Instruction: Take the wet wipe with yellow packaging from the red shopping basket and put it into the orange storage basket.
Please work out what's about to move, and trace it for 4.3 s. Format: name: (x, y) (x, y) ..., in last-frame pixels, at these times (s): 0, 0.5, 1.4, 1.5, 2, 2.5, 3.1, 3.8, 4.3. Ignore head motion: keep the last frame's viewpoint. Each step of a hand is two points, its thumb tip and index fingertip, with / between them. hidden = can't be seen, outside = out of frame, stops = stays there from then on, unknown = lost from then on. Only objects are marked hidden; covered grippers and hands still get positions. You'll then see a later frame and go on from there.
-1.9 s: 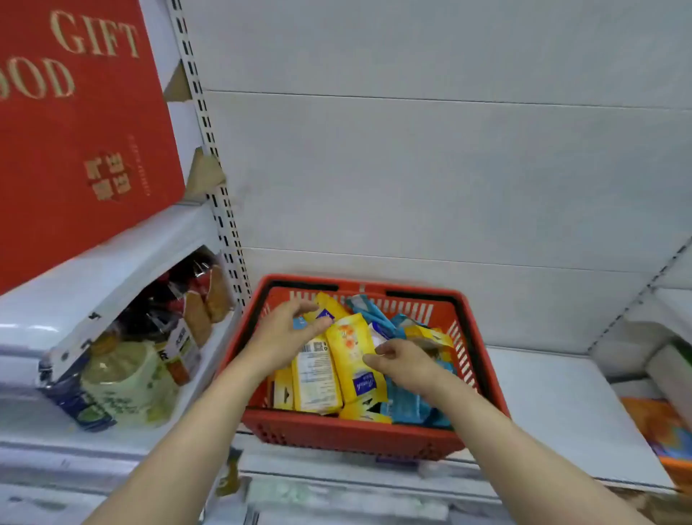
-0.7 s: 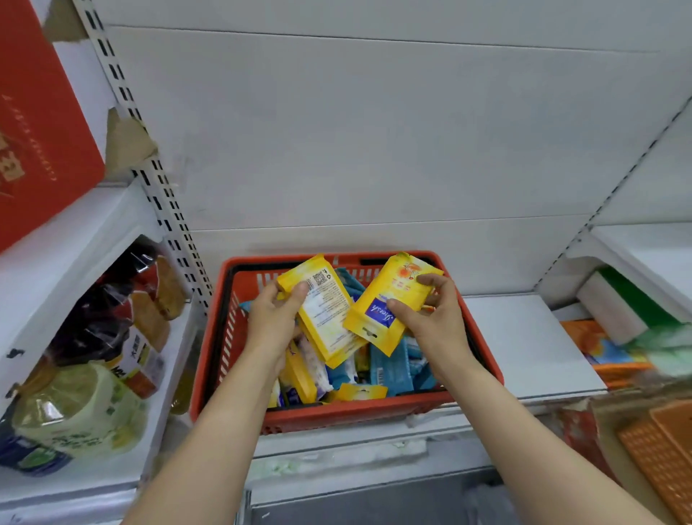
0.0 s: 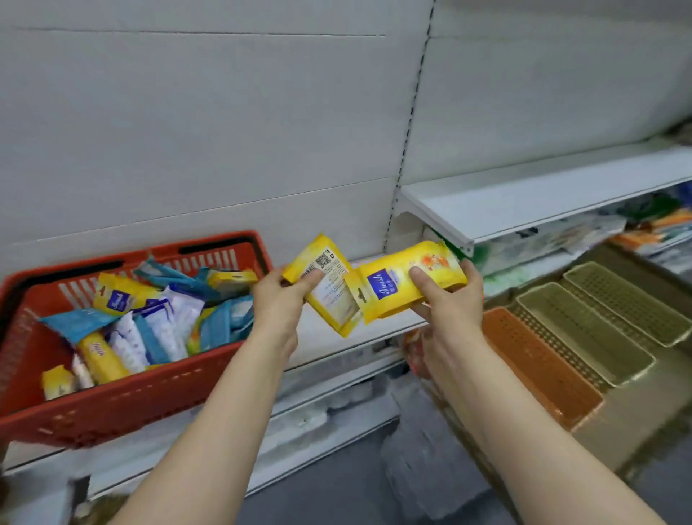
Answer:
yellow wet wipe pack: (409, 279) (607, 321) (555, 317) (549, 318) (495, 343) (486, 352) (521, 334) stops
yellow wet wipe pack: (328, 284) (539, 311) (489, 317) (484, 319) (466, 349) (474, 356) (516, 324) (529, 340) (513, 380)
left hand: (320, 274)/(314, 270) (524, 302)/(521, 300) (492, 319)/(471, 313) (483, 321)/(465, 316) (463, 351)/(452, 349) (474, 356)/(457, 355) (492, 347)/(465, 351) (527, 339)/(509, 329) (496, 366)/(471, 352)
right hand: (413, 268)/(450, 258) (633, 316)/(635, 324) (561, 324)/(557, 317) (550, 324)/(548, 315) (493, 340)/(492, 331) (489, 367)/(477, 338) (517, 318)/(519, 318) (532, 337)/(504, 318) (511, 370)/(496, 359)

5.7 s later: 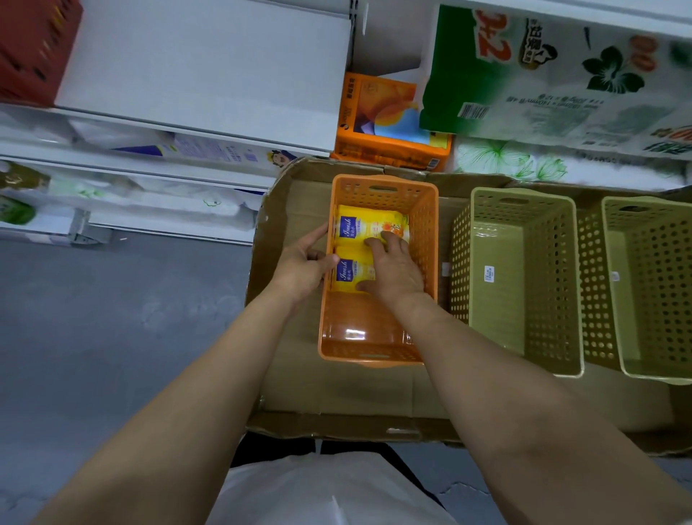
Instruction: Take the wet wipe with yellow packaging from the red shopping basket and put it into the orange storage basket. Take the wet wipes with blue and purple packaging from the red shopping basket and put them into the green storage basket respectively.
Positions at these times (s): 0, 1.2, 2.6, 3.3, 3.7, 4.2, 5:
blue wet wipe pack: hidden outside outside outside outside outside (116, 484)
left hand: (338, 257)/(329, 222) outside outside outside outside outside (251, 369)/(266, 318)
right hand: (360, 284)/(369, 237) outside outside outside outside outside (273, 497)/(291, 454)

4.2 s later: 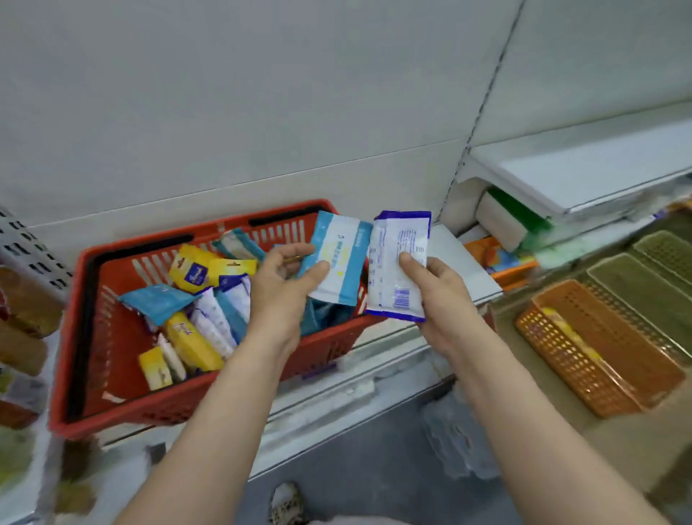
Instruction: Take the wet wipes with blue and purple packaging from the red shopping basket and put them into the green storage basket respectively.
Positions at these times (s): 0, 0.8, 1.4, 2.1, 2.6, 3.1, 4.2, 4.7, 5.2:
purple and white wet wipe pack: (398, 265) outside outside outside (647, 281) (596, 291) stops
blue wet wipe pack: (336, 258) outside outside outside (649, 267) (633, 277) outside (668, 267) (642, 270)
left hand: (326, 267)/(314, 250) outside outside (686, 282)/(685, 281) (623, 281)/(610, 268) (618, 291)/(588, 278) (683, 266)/(671, 266) (683, 284)/(662, 277) (680, 278)/(657, 270)
right hand: (399, 258)/(397, 261) outside outside outside/(678, 231) (636, 279)/(626, 271) (601, 304)/(581, 288) (688, 239)/(682, 234) (653, 266)/(638, 263) (642, 281)/(621, 266)

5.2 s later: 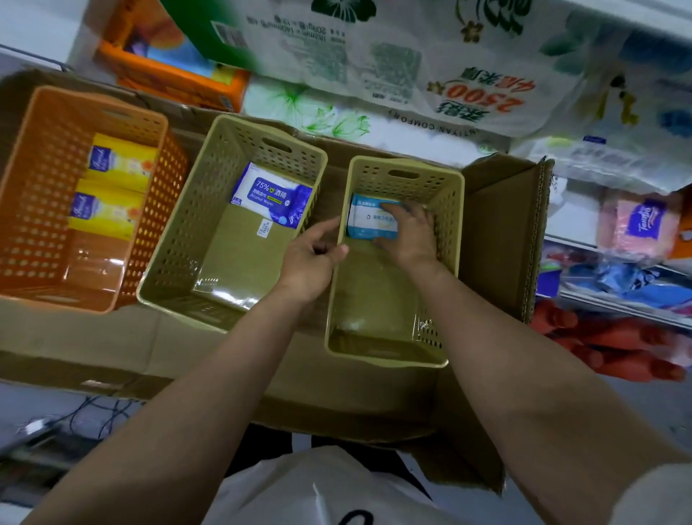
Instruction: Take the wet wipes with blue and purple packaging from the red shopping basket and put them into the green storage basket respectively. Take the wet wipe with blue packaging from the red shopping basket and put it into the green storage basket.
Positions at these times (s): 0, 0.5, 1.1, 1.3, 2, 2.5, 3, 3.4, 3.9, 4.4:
blue wet wipe pack: (374, 219) (376, 216) (392, 225) stops
left hand: (345, 249)/(342, 218) (348, 246)/(345, 215) (99, 183)/(99, 148) outside outside unknown
right hand: (376, 238)/(386, 203) (378, 235)/(394, 199) (324, 146)/(347, 98) (45, 236)/(83, 153) outside unknown

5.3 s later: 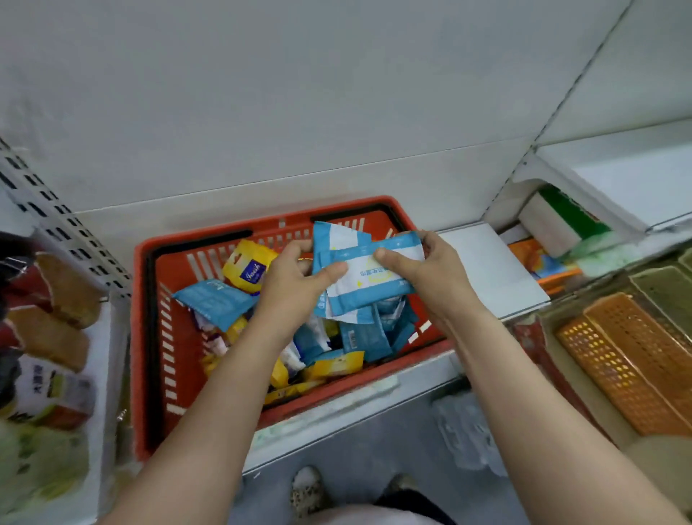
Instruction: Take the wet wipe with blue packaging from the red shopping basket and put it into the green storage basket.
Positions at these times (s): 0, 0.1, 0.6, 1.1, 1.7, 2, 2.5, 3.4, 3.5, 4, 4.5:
blue wet wipe pack: (341, 247) (355, 248) (684, 403) outside outside outside outside outside outside outside outside
blue wet wipe pack: (373, 272) (401, 267) outside outside outside outside outside outside outside stops
left hand: (343, 263)/(325, 245) (361, 263)/(337, 247) (682, 402)/(657, 380) outside outside outside outside outside outside outside outside/(684, 285)
right hand: (377, 254)/(393, 241) (415, 257)/(413, 253) outside outside outside outside outside outside/(690, 290) outside outside outside

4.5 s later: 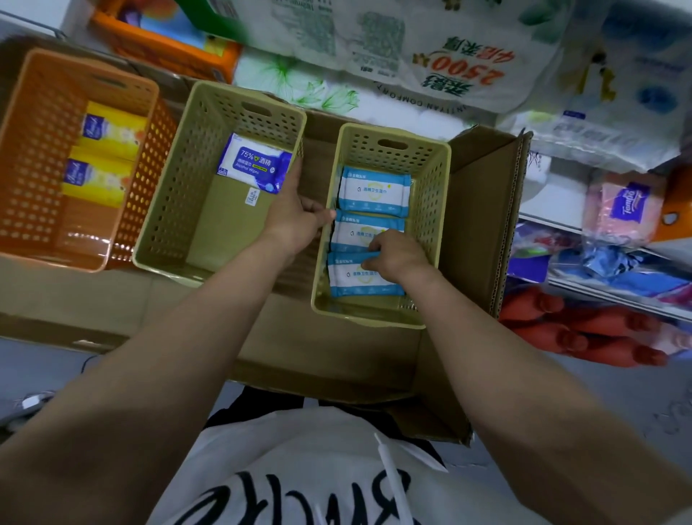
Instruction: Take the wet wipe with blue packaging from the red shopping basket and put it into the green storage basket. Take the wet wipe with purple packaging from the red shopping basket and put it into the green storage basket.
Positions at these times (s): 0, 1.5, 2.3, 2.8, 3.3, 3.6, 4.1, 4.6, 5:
blue wet wipe pack: (363, 275) (357, 288) hidden hidden hidden hidden hidden hidden hidden
left hand: (333, 214)/(296, 161) (309, 180)/(297, 162) outside outside outside outside outside outside outside
right hand: (362, 262)/(370, 244) (358, 211)/(371, 203) outside outside outside outside outside outside outside

